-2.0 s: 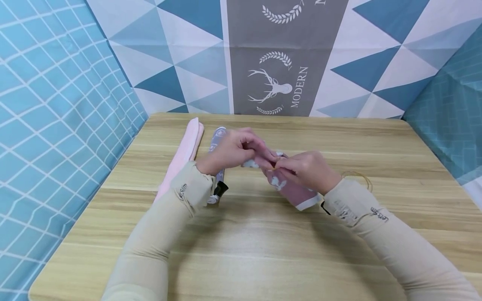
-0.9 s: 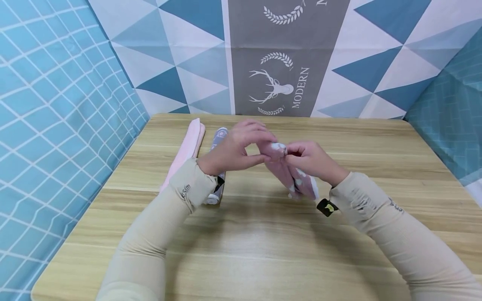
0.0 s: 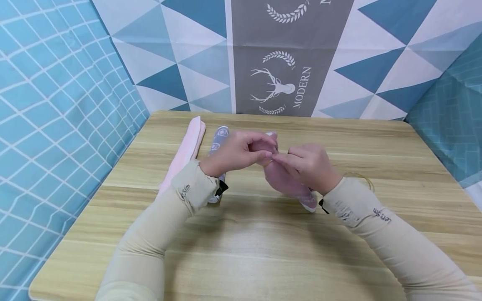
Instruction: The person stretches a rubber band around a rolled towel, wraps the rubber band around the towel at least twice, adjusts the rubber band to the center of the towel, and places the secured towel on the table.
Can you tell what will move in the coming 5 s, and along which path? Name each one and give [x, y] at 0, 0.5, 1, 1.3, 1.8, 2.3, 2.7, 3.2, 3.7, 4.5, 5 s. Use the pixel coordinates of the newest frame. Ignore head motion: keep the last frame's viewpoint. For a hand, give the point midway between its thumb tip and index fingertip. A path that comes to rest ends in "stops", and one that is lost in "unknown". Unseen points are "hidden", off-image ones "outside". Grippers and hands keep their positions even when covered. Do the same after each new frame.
dusty pink floral towel: [282, 177] [281, 179] [272, 172] [268, 168] [274, 173] [284, 166] [281, 170] [274, 175] [271, 173] [274, 172] [270, 160]
yellow rubber band: [270, 160] [267, 164] [263, 162] [266, 166] [276, 168] [288, 162] [287, 153] [267, 165] [267, 166] [275, 168] [275, 164]
left hand: [269, 152] [270, 151] [262, 146] [257, 139] [264, 143] [265, 155] [267, 148] [265, 137] [266, 134] [250, 128] [258, 127]
right hand: [271, 158] [270, 160] [264, 165] [267, 170] [277, 169] [285, 159] [280, 148] [267, 163] [268, 165] [274, 168] [272, 162]

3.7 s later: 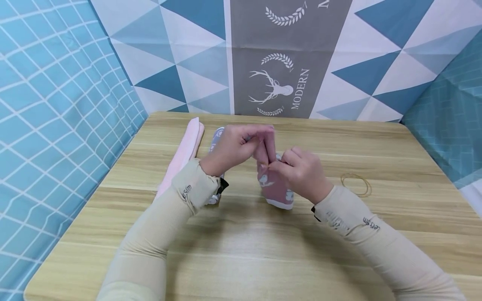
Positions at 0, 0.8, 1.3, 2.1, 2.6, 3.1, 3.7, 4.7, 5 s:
dusty pink floral towel: [270, 174] [272, 173] [269, 160] [269, 166] [265, 174] [266, 173] [269, 174] [276, 173] [277, 175]
yellow rubber band: [265, 166] [273, 169] [273, 165] [274, 158] [268, 167] [266, 167] [269, 166] [270, 175] [274, 172]
left hand: [264, 135] [249, 129] [257, 127] [254, 134] [256, 133] [251, 127] [254, 124] [261, 146] [262, 139]
right hand: [266, 166] [272, 168] [271, 163] [276, 156] [272, 162] [275, 166] [273, 164] [266, 162] [275, 170]

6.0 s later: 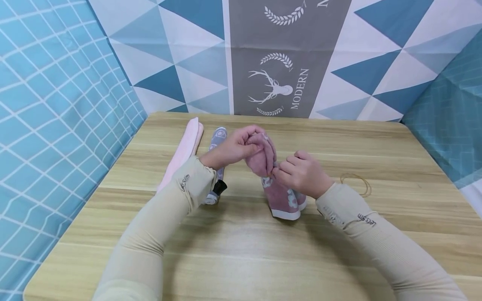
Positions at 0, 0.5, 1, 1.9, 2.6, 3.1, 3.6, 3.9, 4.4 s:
dusty pink floral towel: [273, 177] [274, 176] [274, 172] [271, 173] [268, 172] [271, 177] [273, 184] stops
left hand: [261, 144] [259, 137] [255, 125] [246, 136] [240, 143] [245, 167] [260, 189] [256, 191] [256, 191]
right hand: [273, 169] [273, 170] [276, 172] [273, 170] [286, 183] [288, 177] [282, 178] [277, 175] [276, 178]

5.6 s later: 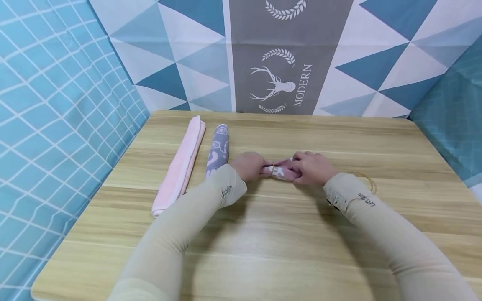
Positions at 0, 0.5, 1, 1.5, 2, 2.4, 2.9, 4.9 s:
dusty pink floral towel: [276, 171] [278, 156] [279, 149] [283, 148] stops
rolled purple patterned towel: [217, 157] [217, 157] [217, 157] [217, 157] [217, 160] [220, 160] [224, 160] [240, 145]
yellow rubber band: [273, 170] [274, 156] [274, 149] stops
yellow rubber band: [363, 182] [363, 182] [363, 182] [363, 182] [363, 182] [363, 182] [359, 180] [358, 164]
left hand: [265, 172] [249, 155] [244, 148] [209, 137] [209, 137] [217, 143] [220, 146] [240, 129]
right hand: [289, 175] [294, 161] [294, 156] [329, 144] [353, 160] [357, 168] [358, 178] [366, 158]

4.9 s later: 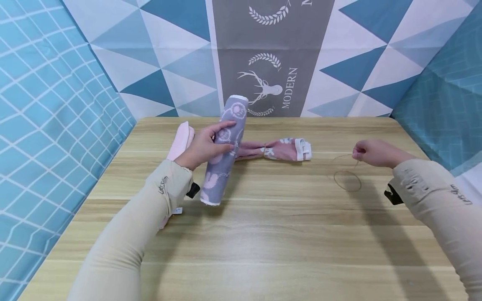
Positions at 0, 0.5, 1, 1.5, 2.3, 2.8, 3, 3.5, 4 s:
rolled purple patterned towel: [224, 150] [235, 148] [252, 153] [257, 161] [267, 158] [274, 161] [269, 156] [263, 151] [272, 151]
yellow rubber band: [345, 163] [335, 153] [323, 145] [318, 134] [307, 128] [305, 128] [301, 129] [285, 110] [290, 114]
left hand: [229, 133] [240, 135] [256, 150] [266, 163] [277, 163] [280, 165] [276, 159] [272, 143] [277, 143]
right hand: [353, 157] [341, 146] [327, 135] [315, 120] [299, 116] [299, 119] [294, 124] [299, 123] [303, 125]

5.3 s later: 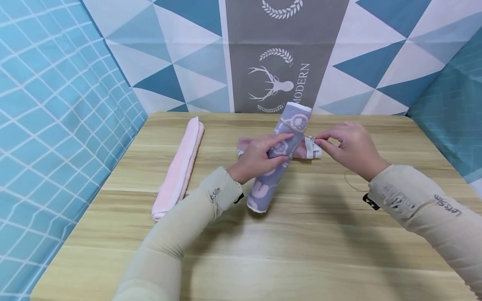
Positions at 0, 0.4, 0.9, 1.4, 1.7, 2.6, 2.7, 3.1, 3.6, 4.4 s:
rolled purple patterned towel: [279, 157] [277, 154] [277, 153] [275, 153] [266, 149] [250, 149] [249, 148] [257, 151] [258, 147] [265, 151]
yellow rubber band: [298, 130] [294, 136] [296, 136] [289, 139] [282, 141] [283, 134] [283, 133] [276, 142] [275, 137] [286, 136]
left hand: [286, 146] [284, 143] [279, 137] [281, 131] [270, 126] [248, 127] [247, 126] [256, 132] [257, 131] [263, 135]
right hand: [314, 143] [305, 152] [310, 149] [299, 149] [296, 150] [307, 126] [308, 126] [293, 140] [294, 169] [311, 140]

